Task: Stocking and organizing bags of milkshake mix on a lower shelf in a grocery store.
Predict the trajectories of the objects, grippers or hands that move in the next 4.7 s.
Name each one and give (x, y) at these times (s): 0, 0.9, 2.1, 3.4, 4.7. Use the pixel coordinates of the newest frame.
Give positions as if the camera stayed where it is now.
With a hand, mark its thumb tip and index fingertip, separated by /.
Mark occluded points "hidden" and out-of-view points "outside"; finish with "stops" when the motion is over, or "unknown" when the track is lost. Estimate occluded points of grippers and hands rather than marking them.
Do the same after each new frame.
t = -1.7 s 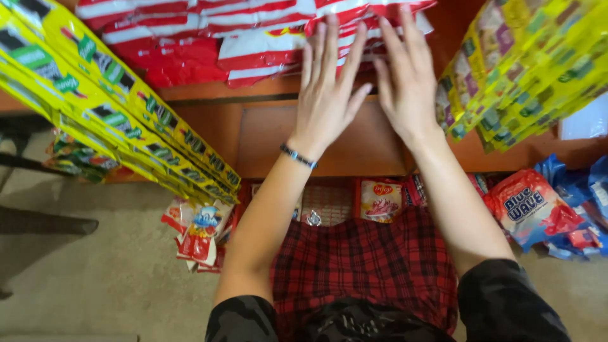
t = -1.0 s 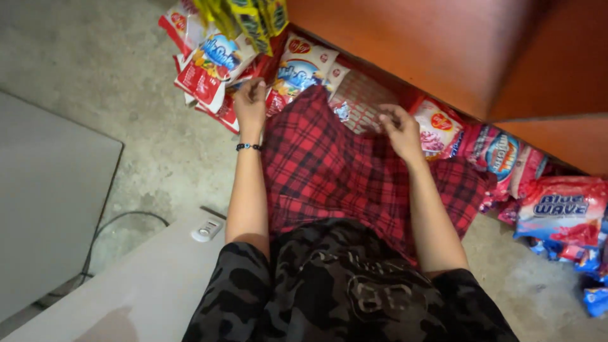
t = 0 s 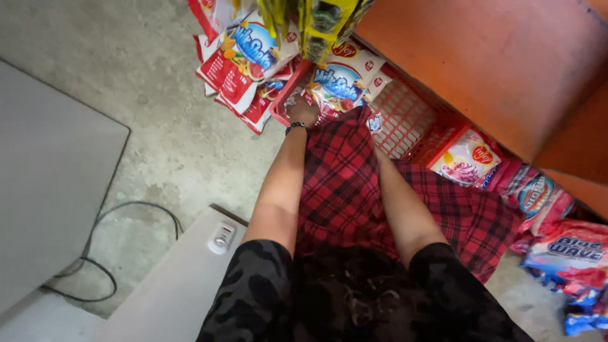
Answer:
red and white inJoy milkshake bag: (341, 82) (346, 90) (357, 104) (440, 217) (523, 244)
left hand: (314, 103)/(292, 89) (325, 111)/(311, 103) (350, 134)/(365, 116) (383, 233)/(379, 212) (531, 233)/(521, 179)
right hand: (357, 128)/(353, 118) (362, 144)/(371, 126) (401, 125)/(395, 116) (464, 218)/(459, 200) (441, 265)/(464, 235)

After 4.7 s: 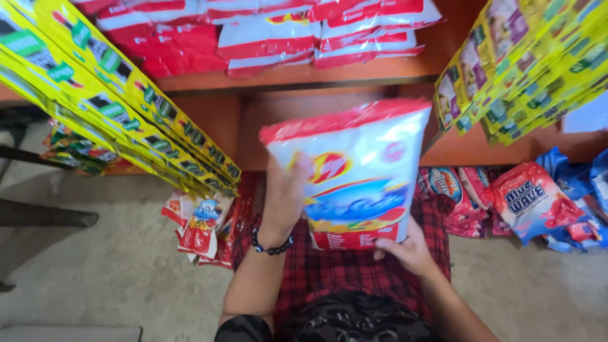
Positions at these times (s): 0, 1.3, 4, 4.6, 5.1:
red and white inJoy milkshake bag: (351, 177) outside hidden hidden hidden
left hand: (307, 162)/(299, 147) (343, 64)/(343, 18) unknown
right hand: (380, 242)/(383, 212) (425, 21)/outside (410, 156)/(414, 147) (401, 197)/(401, 193) (332, 215)/(331, 212)

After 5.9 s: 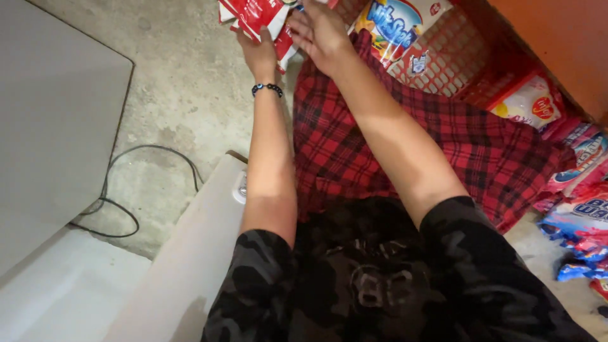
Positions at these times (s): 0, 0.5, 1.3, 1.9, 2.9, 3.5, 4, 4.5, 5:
red and white inJoy milkshake bag: (264, 11) (287, 10) (370, 114) (538, 220) (562, 283) (576, 237) (597, 281) (596, 244) outside
left hand: (261, 26)/(244, 21) (302, 42)/(297, 59) (318, 103)/(323, 85) (459, 172)/(460, 146) (489, 229)/(500, 191) (533, 193)/(532, 134) (524, 215)/(523, 155) (482, 217)/(505, 170) (543, 251)/(579, 196)
right hand: (310, 1)/(301, 2) outside/(304, 5) (397, 148)/(392, 102) (505, 216)/(536, 166) (506, 235)/(529, 204) (484, 213)/(507, 186) (509, 236)/(532, 213) (561, 214)/(570, 182) (482, 230)/(530, 184)

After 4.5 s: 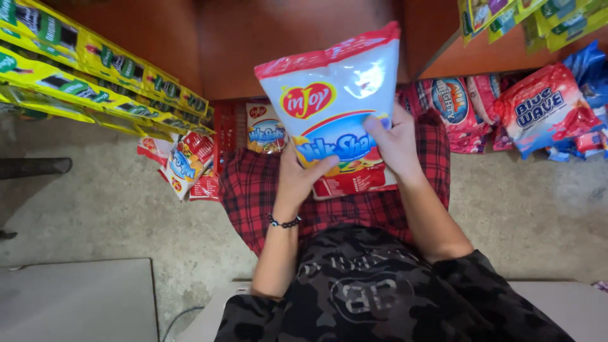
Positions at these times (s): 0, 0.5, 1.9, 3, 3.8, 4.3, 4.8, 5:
red and white inJoy milkshake bag: (336, 119) (332, 98) hidden hidden hidden hidden hidden hidden
left hand: (335, 161)/(316, 127) (326, 145)/(305, 108) unknown
right hand: (371, 121)/(369, 103) (363, 170)/(369, 123) outside unknown

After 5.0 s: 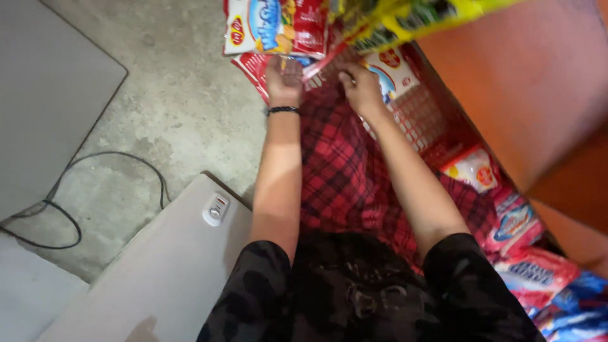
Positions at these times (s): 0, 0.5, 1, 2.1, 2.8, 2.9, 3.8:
red and white inJoy milkshake bag: (275, 24) (267, 15) (267, 20) (442, 144) (534, 245) (531, 251) outside
left hand: (273, 55)/(280, 50) (291, 39)/(292, 35) (284, 28)/(294, 26) (385, 138)/(384, 101) (460, 191)/(483, 150) (459, 181)/(472, 153) (460, 221)/(469, 179)
right hand: (341, 73)/(340, 64) (307, 56)/(314, 31) (319, 67)/(318, 47) (419, 150)/(420, 123) (476, 193)/(479, 174) (474, 199)/(487, 172) (478, 257)/(575, 229)

